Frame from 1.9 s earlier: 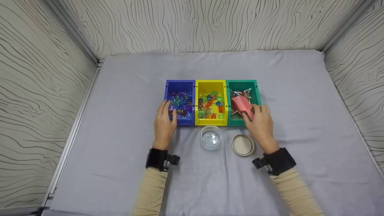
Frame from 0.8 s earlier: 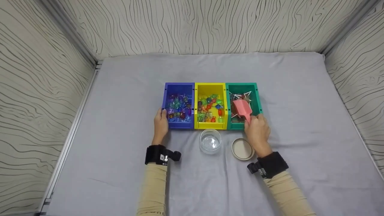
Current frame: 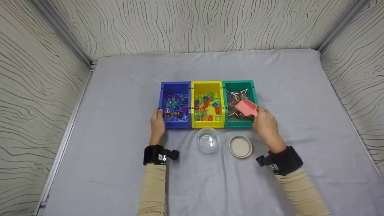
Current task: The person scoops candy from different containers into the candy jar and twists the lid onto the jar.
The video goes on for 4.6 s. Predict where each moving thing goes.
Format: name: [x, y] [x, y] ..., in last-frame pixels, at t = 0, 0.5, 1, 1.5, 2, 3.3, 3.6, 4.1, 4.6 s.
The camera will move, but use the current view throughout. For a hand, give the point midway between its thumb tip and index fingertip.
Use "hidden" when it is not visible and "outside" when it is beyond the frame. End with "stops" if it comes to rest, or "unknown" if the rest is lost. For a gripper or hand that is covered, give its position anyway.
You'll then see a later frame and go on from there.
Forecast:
pink plastic scoop: [247, 108] [248, 111] [248, 113] [248, 113] [244, 112] [242, 113] [241, 112] [238, 109] [238, 110]
right hand: [261, 119] [262, 119] [261, 119] [259, 119] [255, 117] [255, 118] [253, 117] [250, 118] [248, 121]

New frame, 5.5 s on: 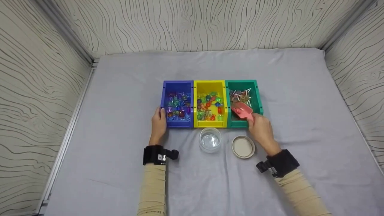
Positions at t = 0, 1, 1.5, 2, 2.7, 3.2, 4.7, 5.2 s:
pink plastic scoop: [244, 111] [247, 112] [248, 112] [251, 111] [246, 118] [239, 127] [230, 140] [229, 139]
scoopful of pink and orange lollipops: [238, 109] [240, 108] [241, 109] [244, 108] [238, 116] [231, 125] [223, 140] [208, 142]
right hand: [254, 123] [258, 123] [260, 123] [263, 123] [261, 130] [256, 139] [244, 149] [244, 148]

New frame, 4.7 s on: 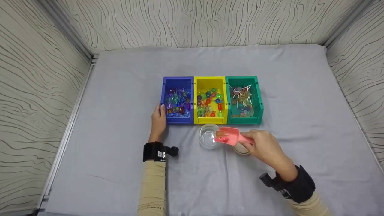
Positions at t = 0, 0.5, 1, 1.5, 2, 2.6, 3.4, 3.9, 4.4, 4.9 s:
pink plastic scoop: [230, 136] [229, 136] [228, 135] [236, 132] [246, 123] [247, 113] [243, 111] [241, 110] stops
scoopful of pink and orange lollipops: [223, 136] [208, 139] stops
right hand: [244, 145] [244, 145] [244, 145] [251, 142] [261, 131] [260, 119] [254, 117] [252, 117] stops

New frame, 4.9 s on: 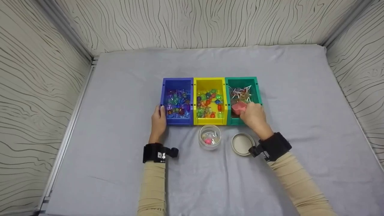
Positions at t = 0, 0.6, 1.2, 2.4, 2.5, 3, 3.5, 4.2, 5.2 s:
pink plastic scoop: [239, 108] [239, 104] [240, 103] [242, 103] [243, 103] [243, 104] [244, 105] [248, 106] [239, 122]
scoopful of blue and orange lollipops: hidden hidden hidden hidden hidden hidden [237, 101] [240, 102] [230, 120]
right hand: [249, 117] [248, 117] [248, 116] [250, 117] [251, 117] [251, 116] [252, 117] [257, 120] [251, 137]

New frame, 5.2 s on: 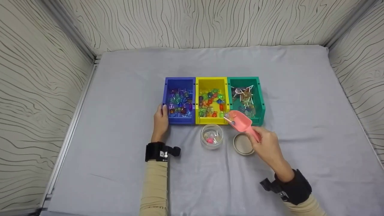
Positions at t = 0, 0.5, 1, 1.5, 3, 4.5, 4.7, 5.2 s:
pink plastic scoop: [241, 122] [237, 135] [233, 138] [231, 140] [229, 139] [239, 133] [245, 129] [251, 117]
scoopful of blue and orange lollipops: [232, 119] [227, 132] [223, 137] [222, 139] [210, 134] stops
right hand: [253, 136] [249, 148] [247, 152] [246, 152] [244, 149] [256, 144] [260, 138] [265, 124]

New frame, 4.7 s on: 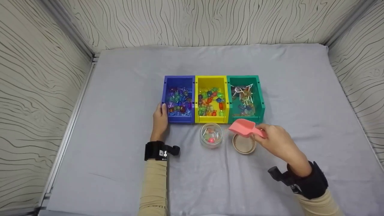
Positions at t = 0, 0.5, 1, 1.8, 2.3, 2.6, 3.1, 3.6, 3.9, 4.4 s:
pink plastic scoop: [244, 128] [251, 116] [244, 111] [242, 106] [241, 103] [240, 100] stops
right hand: [260, 137] [265, 123] [257, 118] [251, 115] [250, 113] [248, 112] [247, 112] [248, 111] stops

